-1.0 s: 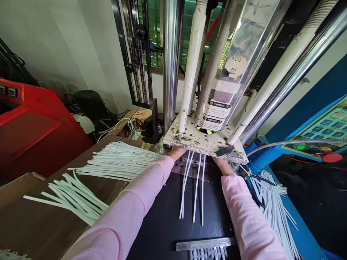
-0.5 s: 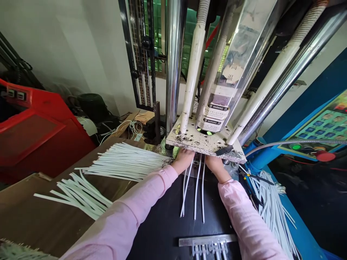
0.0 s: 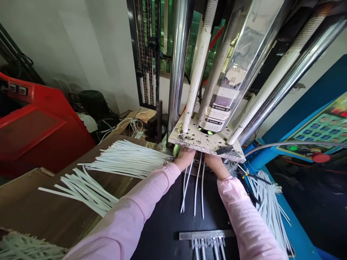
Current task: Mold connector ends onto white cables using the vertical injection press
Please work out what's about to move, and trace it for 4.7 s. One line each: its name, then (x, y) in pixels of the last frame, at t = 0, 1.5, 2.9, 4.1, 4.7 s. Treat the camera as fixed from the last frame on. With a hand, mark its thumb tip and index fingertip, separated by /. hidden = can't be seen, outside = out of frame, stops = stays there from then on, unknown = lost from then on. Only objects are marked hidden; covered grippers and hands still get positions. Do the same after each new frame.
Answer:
metal connector holder bar: (207, 235) (207, 235) (192, 236) (192, 213) (186, 217)
bunch of white cables with molded ends: (209, 250) (209, 250) (190, 254) (184, 255) (140, 166)
left hand: (193, 153)/(194, 153) (120, 256)/(141, 215) (164, 229)/(166, 227) outside (28, 243)/(100, 189)
right hand: (207, 149)/(203, 139) outside/(242, 250) unknown

